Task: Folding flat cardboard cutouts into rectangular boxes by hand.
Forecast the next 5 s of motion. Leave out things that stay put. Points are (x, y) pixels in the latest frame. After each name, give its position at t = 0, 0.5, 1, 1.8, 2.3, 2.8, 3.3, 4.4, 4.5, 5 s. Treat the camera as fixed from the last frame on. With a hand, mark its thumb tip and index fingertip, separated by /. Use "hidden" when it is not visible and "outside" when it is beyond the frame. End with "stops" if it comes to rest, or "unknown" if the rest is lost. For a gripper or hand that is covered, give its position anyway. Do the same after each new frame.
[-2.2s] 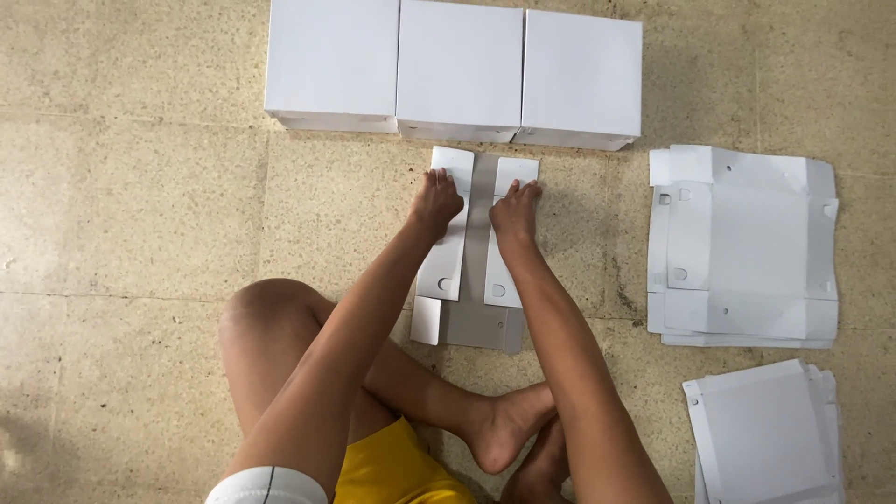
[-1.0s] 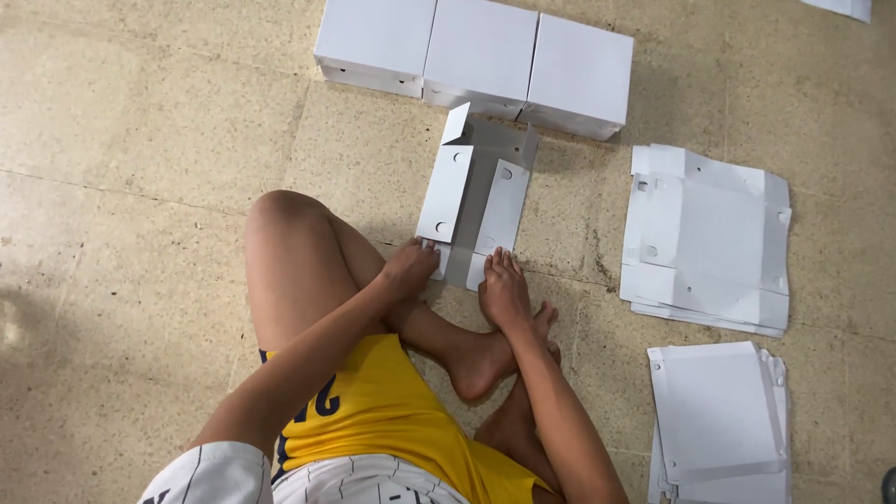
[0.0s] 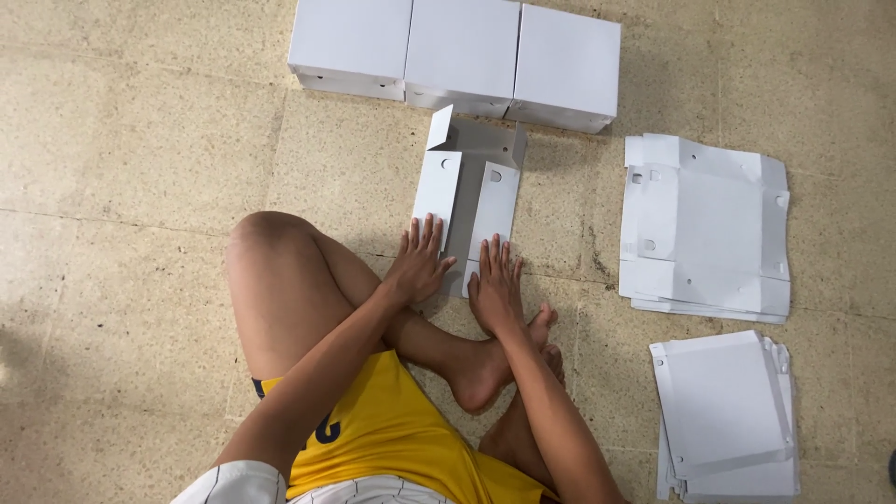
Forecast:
left hand: (458, 255)/(442, 222) (425, 256)/(425, 216) (438, 267)/(435, 225) (441, 269)/(443, 217) (445, 265)/(429, 215) (434, 246)/(423, 217) (418, 234)/(417, 214) (433, 237)/(419, 205) stops
right hand: (473, 274)/(482, 241) (473, 272)/(483, 240) (473, 274)/(483, 242) (473, 273)/(484, 240) (454, 280)/(489, 235) (463, 274)/(487, 235) (464, 273)/(487, 241) (490, 272)/(493, 242) (493, 264)/(494, 240) (488, 266)/(489, 253)

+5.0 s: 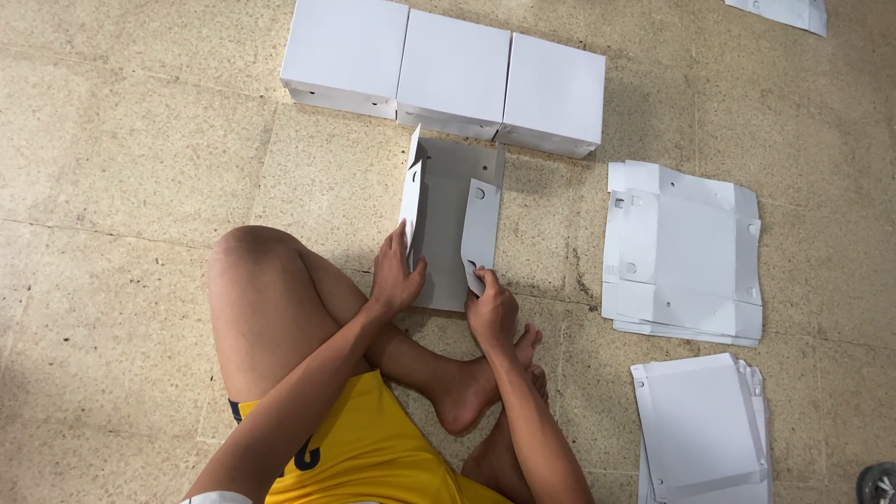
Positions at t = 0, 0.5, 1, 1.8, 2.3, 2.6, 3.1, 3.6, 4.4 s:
white cardboard box cutout: (448, 224) (452, 223) (443, 227) (455, 230) (469, 232) (467, 236) (461, 230) (469, 210) (451, 200)
left hand: (422, 261)/(406, 219) (422, 260)/(431, 247) (419, 286)/(412, 241) (394, 254)/(387, 219) (432, 275)/(448, 256) (406, 248)/(399, 220) (397, 230)/(378, 212) (450, 289)/(453, 280) (380, 266)/(390, 245)
right hand: (474, 287)/(476, 274) (478, 281)/(483, 268) (482, 272)/(488, 269) (482, 290)/(487, 294) (497, 291)/(501, 300) (491, 290)/(501, 299) (485, 288)/(485, 302) (481, 256)/(457, 281) (514, 267)/(511, 260)

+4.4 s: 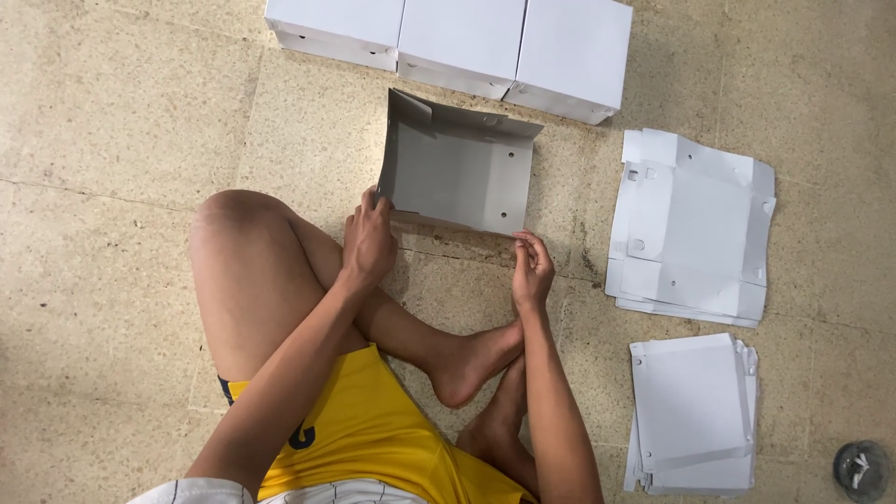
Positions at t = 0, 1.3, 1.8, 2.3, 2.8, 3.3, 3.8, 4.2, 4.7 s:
white cardboard box cutout: (456, 168) (461, 174) (452, 179) (440, 179) (438, 207) stops
left hand: (378, 237)/(389, 214) (416, 240)/(415, 232) (442, 260)/(447, 256) (463, 246)/(462, 234) (504, 293)/(493, 250) (502, 284)/(496, 252) (509, 286)/(506, 255) stops
right hand: (520, 242)/(516, 235) (507, 245)/(516, 217) (511, 213)/(547, 174) (493, 257)/(530, 217) (472, 279)/(510, 213) (499, 264)/(522, 238) (512, 259)/(509, 260) (515, 257)/(511, 257) (500, 261)/(501, 261)

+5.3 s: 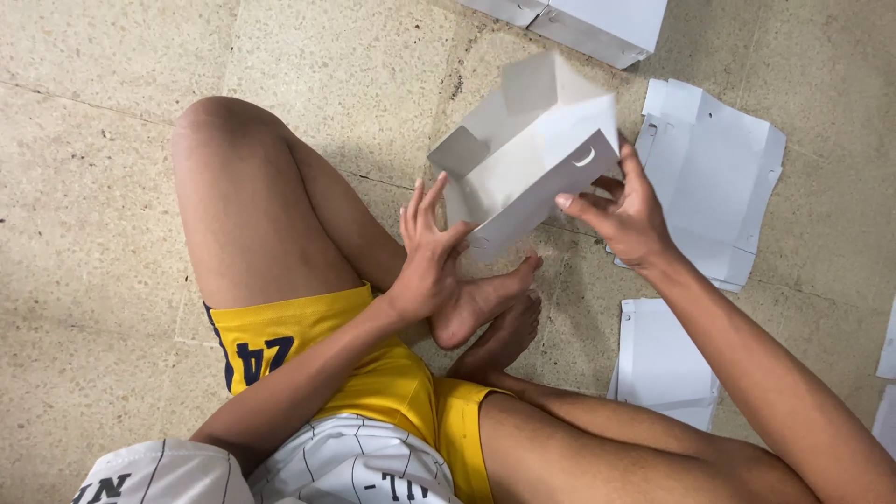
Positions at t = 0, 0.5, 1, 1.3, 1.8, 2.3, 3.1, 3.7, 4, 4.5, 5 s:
white cardboard box cutout: (525, 157) (503, 181) (500, 149) (518, 164) (500, 168) (461, 183) (435, 183) (466, 186) (465, 177) (459, 176) (459, 180)
left hand: (470, 237)/(475, 231) (448, 221)/(458, 227) (450, 220)/(431, 173) (486, 246)/(468, 245) (496, 261)/(484, 268) (515, 293)/(516, 278) (507, 265)/(510, 261) (515, 242)/(521, 232) (517, 237)/(527, 234) stops
right hand: (560, 208)/(609, 136) (561, 183)/(597, 132) (560, 203)/(568, 163) (577, 203)/(591, 161) (535, 233)/(549, 238) (488, 271)/(535, 213) (500, 259)/(528, 198) (522, 237)/(533, 245) (531, 221)/(525, 235) (530, 224)/(521, 225) (536, 230)/(528, 246)

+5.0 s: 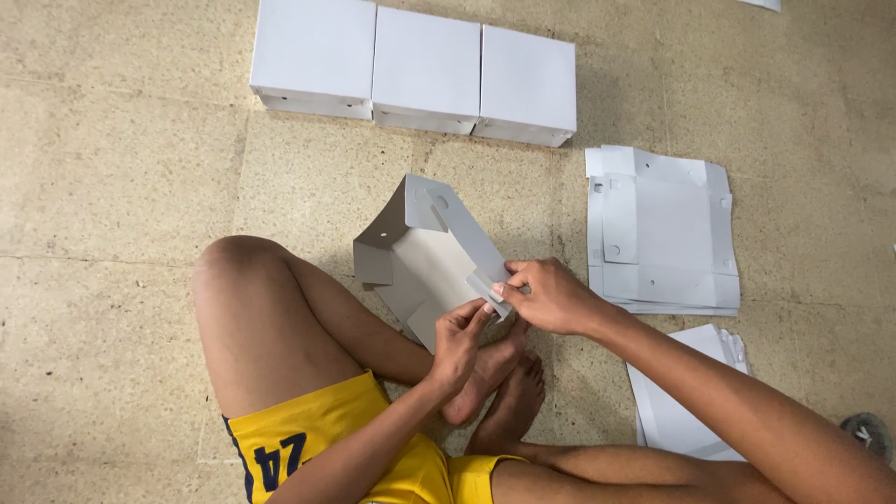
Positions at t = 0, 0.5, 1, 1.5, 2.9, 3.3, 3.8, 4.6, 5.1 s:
white cardboard box cutout: (431, 260) (424, 260) (424, 259) (454, 265) (471, 235) (454, 237) (444, 244) (446, 256) (440, 252)
left hand: (491, 304)/(502, 300) (492, 298)/(492, 288) (492, 300)/(490, 287) (507, 317)/(497, 294) (474, 295)/(482, 278) (478, 297)/(482, 287) (482, 301)/(488, 287) (484, 309)/(488, 295) (482, 300)/(485, 284)
right hand: (503, 288)/(501, 305) (496, 296)/(499, 291) (507, 300)/(495, 297) (517, 277)/(515, 245) (506, 283)/(522, 232) (499, 277)/(510, 260) (490, 306)/(503, 270) (499, 309)/(509, 280) (499, 303)/(504, 284)

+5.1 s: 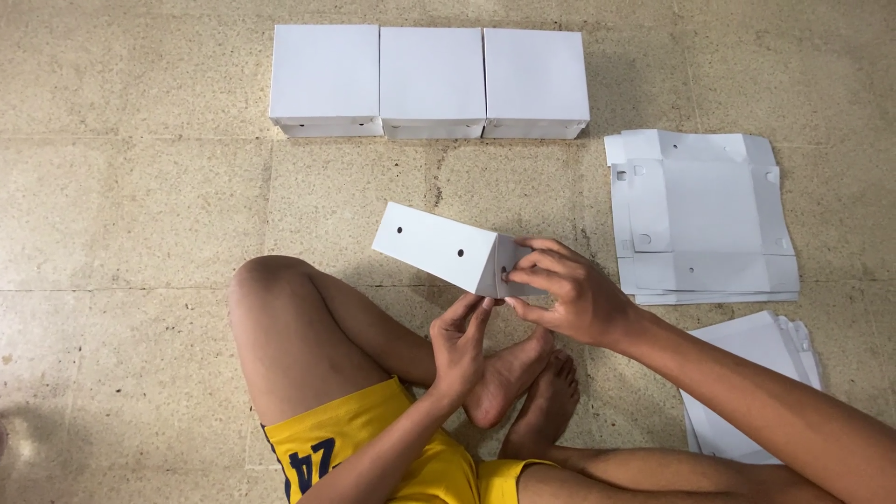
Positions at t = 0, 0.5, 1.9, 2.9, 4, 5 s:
white cardboard box cutout: (448, 255) (456, 274) (437, 293) (451, 255) (448, 200) (428, 228)
left hand: (493, 299)/(496, 284) (487, 299)/(495, 292) (476, 304)/(484, 305) (519, 298)/(503, 257) (457, 281)/(468, 260) (451, 285)/(446, 281)
right hand: (511, 302)/(515, 282) (512, 289)/(500, 278) (477, 292)/(485, 283) (543, 308)/(503, 295) (587, 342)/(579, 320) (580, 301)/(575, 273)

